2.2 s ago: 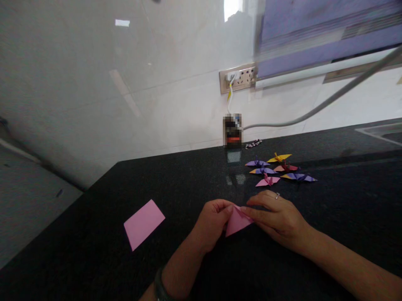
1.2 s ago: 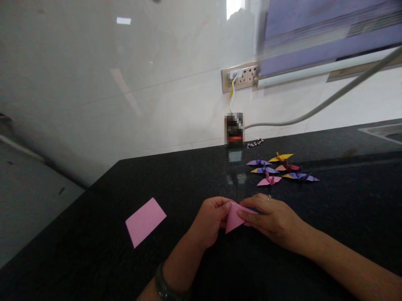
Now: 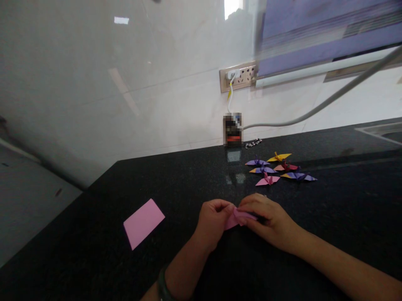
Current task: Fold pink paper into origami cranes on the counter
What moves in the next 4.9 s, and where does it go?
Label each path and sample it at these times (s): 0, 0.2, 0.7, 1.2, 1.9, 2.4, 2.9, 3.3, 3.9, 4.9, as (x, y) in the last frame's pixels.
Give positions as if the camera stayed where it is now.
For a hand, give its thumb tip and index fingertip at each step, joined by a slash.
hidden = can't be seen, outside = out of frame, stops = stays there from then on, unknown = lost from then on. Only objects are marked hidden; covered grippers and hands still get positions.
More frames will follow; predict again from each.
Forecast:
pink folded origami paper: (236, 217) (239, 221) (240, 226) (232, 216) (240, 219) (246, 222) (261, 197) (248, 223) (242, 224) (247, 222)
left hand: (235, 207)/(237, 210) (238, 209)/(241, 211) (242, 213)/(239, 215) (230, 202)/(228, 207) (243, 210)/(242, 212) (242, 212)/(245, 220) (229, 203)/(232, 208) (246, 216)/(246, 218) (241, 211)/(241, 217) (244, 213)/(239, 211)
right hand: (244, 218)/(239, 214) (244, 211)/(244, 217) (245, 215)/(245, 223) (255, 215)/(256, 221) (241, 214)/(251, 226) (246, 209)/(246, 216) (263, 188)/(262, 194) (246, 209)/(244, 216) (246, 215)/(244, 223) (247, 210)/(246, 217)

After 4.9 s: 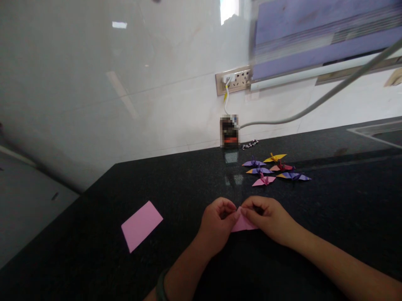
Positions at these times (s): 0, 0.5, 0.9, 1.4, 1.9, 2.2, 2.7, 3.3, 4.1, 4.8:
pink folded origami paper: (242, 222) (246, 216) (247, 223) (235, 213) (238, 217) (235, 212) (237, 213) (237, 213) (252, 218) (250, 221)
left hand: (240, 213)/(236, 212) (238, 214)/(236, 213) (243, 219)/(240, 208) (234, 209)/(233, 214) (233, 206)/(234, 215) (229, 202)/(233, 210) (229, 201)/(232, 212) (229, 201)/(234, 211) (239, 211)/(240, 214) (238, 209)/(239, 222)
right hand: (243, 210)/(242, 217) (246, 202)/(247, 209) (245, 208)/(246, 215) (242, 211)/(247, 221) (245, 201)/(256, 215) (246, 204)/(245, 212) (242, 218)/(241, 218) (241, 219)/(239, 219) (243, 217)/(247, 219) (251, 218)/(247, 218)

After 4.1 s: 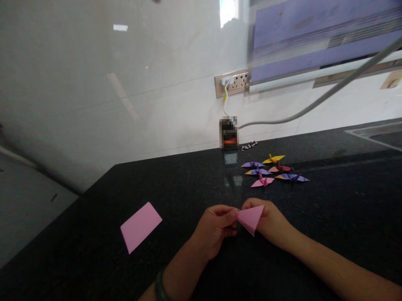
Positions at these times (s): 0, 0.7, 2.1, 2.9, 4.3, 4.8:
pink folded origami paper: (250, 218) (249, 222) (234, 207) (244, 214) (245, 213) (245, 218)
left hand: (238, 212)/(238, 214) (237, 210)/(237, 223) (232, 204)/(238, 221) (252, 229)/(257, 246) (251, 225)/(247, 239) (246, 221)/(236, 239)
right hand: (242, 217)/(245, 219) (249, 218)/(245, 219) (248, 200)/(239, 207) (241, 222)/(242, 221) (246, 205)/(242, 216) (245, 207)/(245, 219)

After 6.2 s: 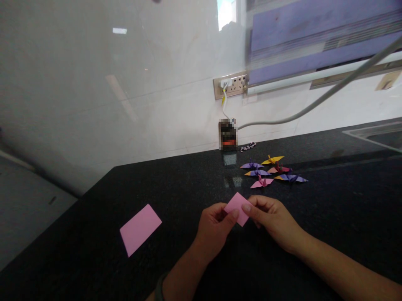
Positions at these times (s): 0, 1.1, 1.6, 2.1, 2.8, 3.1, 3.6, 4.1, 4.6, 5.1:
pink folded origami paper: (239, 209) (237, 205) (234, 202) (244, 210) (236, 209) (235, 208) (236, 209) (236, 214) (233, 213) (232, 211)
left hand: (237, 212)/(239, 217) (236, 209)/(235, 218) (240, 212)/(240, 217) (247, 225)/(246, 234) (239, 212)/(242, 216) (234, 208)/(236, 212) (227, 204)/(231, 214) (234, 207)/(238, 208) (228, 203)/(235, 205) (226, 202)/(234, 203)
right hand: (244, 205)/(247, 215) (243, 209)/(250, 220) (246, 204)/(245, 211) (243, 211)/(241, 213) (242, 210)/(240, 211) (241, 211)/(246, 219) (244, 206)/(248, 216) (242, 209)/(243, 217) (242, 208)/(243, 207) (243, 210)/(245, 209)

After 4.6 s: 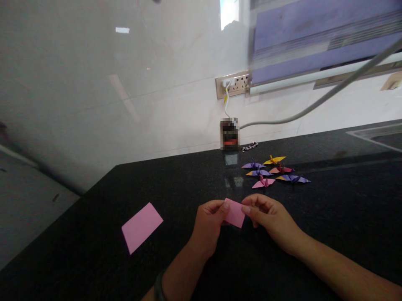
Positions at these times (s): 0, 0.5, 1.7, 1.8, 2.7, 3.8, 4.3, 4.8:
left hand: (229, 203)/(236, 205) (228, 202)/(235, 203) (232, 206)/(239, 201) (231, 206)/(239, 201) (232, 206)/(241, 208) (233, 206)/(240, 211) (232, 206)/(239, 208) (239, 211)/(240, 209)
right hand: (244, 208)/(244, 207) (244, 210)/(246, 209) (252, 214)/(240, 207) (253, 215)/(240, 209) (248, 221)/(237, 219) (246, 218)/(238, 218) (239, 214)/(240, 218) (240, 215)/(243, 220)

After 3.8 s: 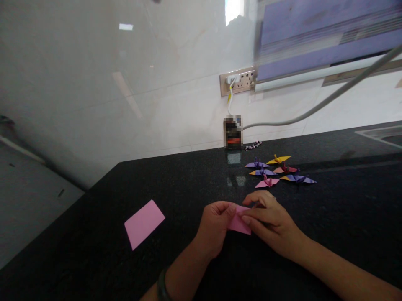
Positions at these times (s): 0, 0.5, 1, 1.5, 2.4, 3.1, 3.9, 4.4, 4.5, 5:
pink folded origami paper: (239, 218) (239, 218) (239, 218) (239, 220) (240, 220) (243, 213) (234, 206) (238, 203) (239, 204) (239, 208)
left hand: (236, 206)/(243, 210) (235, 205)/(242, 207) (242, 211)/(243, 209) (237, 206)/(242, 211) (236, 206)/(238, 212) (235, 206)/(238, 209) (231, 202)/(235, 205) (234, 203)/(243, 206) stops
right hand: (249, 218)/(241, 218) (243, 213)/(243, 218) (243, 214)/(246, 220) (243, 216)/(247, 222) (241, 216)/(243, 221) (247, 206)/(245, 196) (247, 222)/(239, 213) (250, 212)/(244, 212) (250, 210)/(246, 211) (249, 210)/(247, 217)

